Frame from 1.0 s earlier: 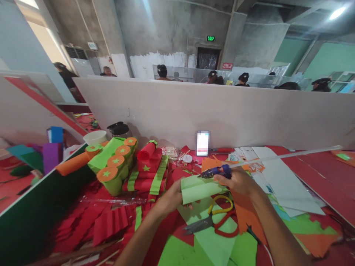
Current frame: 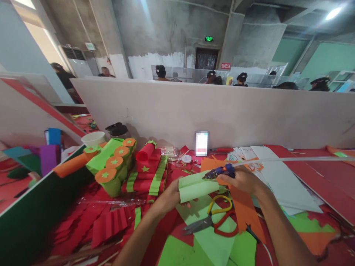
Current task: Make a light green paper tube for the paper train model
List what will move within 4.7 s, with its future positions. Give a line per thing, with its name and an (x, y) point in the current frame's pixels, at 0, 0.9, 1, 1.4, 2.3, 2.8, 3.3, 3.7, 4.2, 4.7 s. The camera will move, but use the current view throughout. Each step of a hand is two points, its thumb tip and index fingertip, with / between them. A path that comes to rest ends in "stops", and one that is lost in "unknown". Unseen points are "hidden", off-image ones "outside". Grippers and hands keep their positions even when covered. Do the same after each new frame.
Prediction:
blue hot glue gun: (222, 171) (226, 168) (224, 168) (227, 168) (216, 171) (239, 159) (244, 160) (232, 168) (233, 170) (233, 170)
left hand: (193, 197)/(199, 191) (195, 196)/(199, 189) (194, 196)/(199, 188) (194, 195)/(198, 187) (196, 198)/(200, 189) (196, 194)/(199, 187) (195, 193)/(193, 190) (194, 196)/(191, 191) (193, 195)/(194, 192) (196, 196)/(200, 188)
right hand: (220, 175)/(222, 180) (223, 171)/(226, 177) (223, 172)/(225, 177) (225, 172)/(227, 177) (213, 176)/(217, 180) (236, 172)/(242, 177) (243, 171)/(245, 174) (234, 177)/(237, 176) (224, 175)/(220, 169) (213, 193)/(204, 184)

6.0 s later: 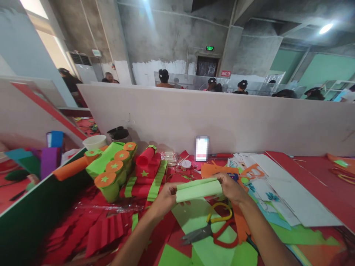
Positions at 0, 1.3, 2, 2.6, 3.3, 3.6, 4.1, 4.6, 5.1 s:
light green paper tube: (199, 190) (198, 195) (204, 187) (209, 183) (198, 184) (194, 175) (194, 175) (193, 177) (196, 176)
left hand: (191, 198)/(196, 194) (193, 202)/(194, 193) (185, 187)/(182, 180) (183, 179)/(183, 178) (181, 179)/(177, 177) (177, 175)/(172, 173) (182, 178)/(175, 172) stops
right hand: (207, 188)/(202, 187) (207, 194)/(205, 188) (216, 182)/(219, 181) (221, 181)/(223, 180) (216, 184)/(214, 181) (218, 173)/(215, 166) (206, 176)/(207, 170) (206, 177)/(206, 169) (208, 173)/(208, 166)

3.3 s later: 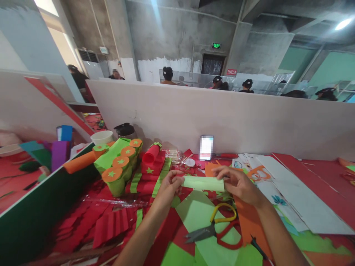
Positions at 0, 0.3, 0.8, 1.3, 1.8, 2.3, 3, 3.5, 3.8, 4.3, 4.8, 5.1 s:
light green paper tube: (204, 183) (199, 174) (199, 174) (198, 175) (201, 175) (196, 183) (196, 185) (197, 183) (197, 182) (199, 182) (196, 187) (198, 187)
left hand: (186, 177)/(182, 175) (182, 173)/(177, 171) (187, 176)/(180, 170) (189, 178)/(181, 171) (187, 178)/(182, 170) (199, 191)/(198, 172) (196, 192)/(202, 174) (195, 190)/(199, 171) (194, 188)/(196, 169) (190, 179)/(193, 180) (190, 183)/(190, 184) (187, 182)/(187, 182)
right hand: (222, 184)/(219, 181) (224, 173)/(220, 166) (212, 176)/(212, 169) (212, 177)/(211, 168) (214, 173)/(214, 165) (208, 178)/(206, 173) (202, 188)/(198, 181) (201, 190)/(197, 179) (201, 189)/(198, 177) (202, 189)/(198, 176) (198, 194)/(191, 179) (203, 195)/(196, 180)

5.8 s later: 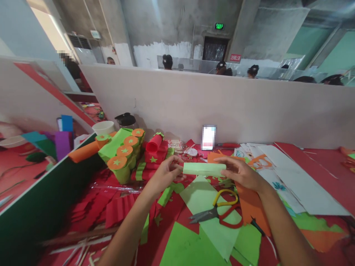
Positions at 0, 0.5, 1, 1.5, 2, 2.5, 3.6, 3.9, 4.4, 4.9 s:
light green paper tube: (204, 169) (204, 166) (211, 172) (235, 157) (236, 156) (234, 162) (219, 161) (214, 165) (205, 170) (210, 184)
light green rectangular paper sheet: (210, 208) (210, 208) (210, 208) (210, 208) (213, 211) (192, 163) (200, 202) (202, 202) (204, 216) (204, 216)
left hand: (186, 167)/(182, 164) (190, 166)/(184, 170) (197, 173)/(196, 172) (196, 191)/(194, 185) (197, 189)/(193, 188) (177, 155)/(176, 155) (194, 175)/(196, 172) (201, 180)/(203, 171) (204, 179)/(203, 179) (208, 192)/(203, 181)
right hand: (221, 172)/(214, 162) (215, 172)/(208, 162) (213, 183)/(208, 166) (228, 161)/(228, 160) (232, 154)/(231, 152) (237, 149)/(231, 151) (218, 168)/(215, 160) (212, 172)/(206, 160) (208, 176)/(201, 157) (216, 189)/(200, 170)

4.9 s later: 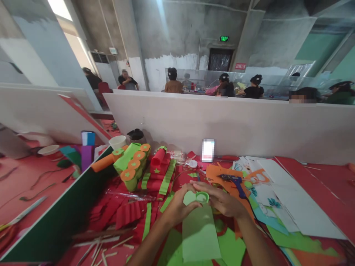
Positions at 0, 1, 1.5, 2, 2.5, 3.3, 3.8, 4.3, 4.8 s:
light green paper tube: (202, 198) (195, 201) (192, 191) (193, 197) (216, 180) (224, 181) (220, 185) (216, 189) (211, 193)
light green rectangular paper sheet: (199, 227) (199, 227) (199, 227) (199, 227) (199, 221) (190, 190) (190, 184) (192, 196) (192, 207)
left hand: (201, 205)/(197, 195) (195, 208)/(193, 196) (196, 201)/(190, 187) (192, 191)/(190, 187) (184, 206)/(182, 198) (181, 194)/(180, 194) (184, 193)/(181, 190) (188, 193)/(185, 194) (187, 205)/(182, 207)
right hand: (206, 204)/(194, 186) (199, 199)/(192, 194) (198, 197)/(192, 184) (195, 196)/(190, 181) (221, 175)/(217, 166) (224, 177)/(221, 169) (208, 189)/(202, 178) (203, 188)/(201, 189) (221, 184)/(221, 185)

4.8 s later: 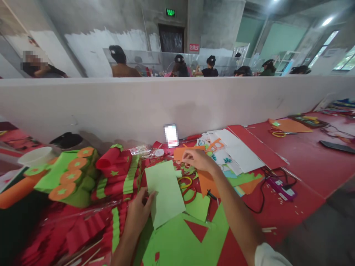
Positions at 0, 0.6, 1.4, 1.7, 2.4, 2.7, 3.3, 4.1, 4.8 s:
light green rectangular paper sheet: (165, 192) (161, 200) stops
pale yellow-green paper sheet: (242, 179) (242, 179) (242, 179) (241, 185) (234, 180) (235, 184) (238, 181) (240, 184) (251, 170)
left hand: (155, 194)/(152, 197) (149, 196)/(148, 191) (151, 197)/(148, 193) (152, 197)/(150, 195) (151, 197)/(149, 195) (151, 197)/(149, 196) (152, 198)/(149, 197) stops
right hand: (183, 162)/(183, 163) (242, 189)/(240, 185) (251, 190)/(246, 187) (255, 186)/(249, 187) (237, 188)/(237, 182) (238, 186)/(238, 179) (241, 178)/(240, 173) (245, 179)/(244, 174) (255, 146)/(257, 144)

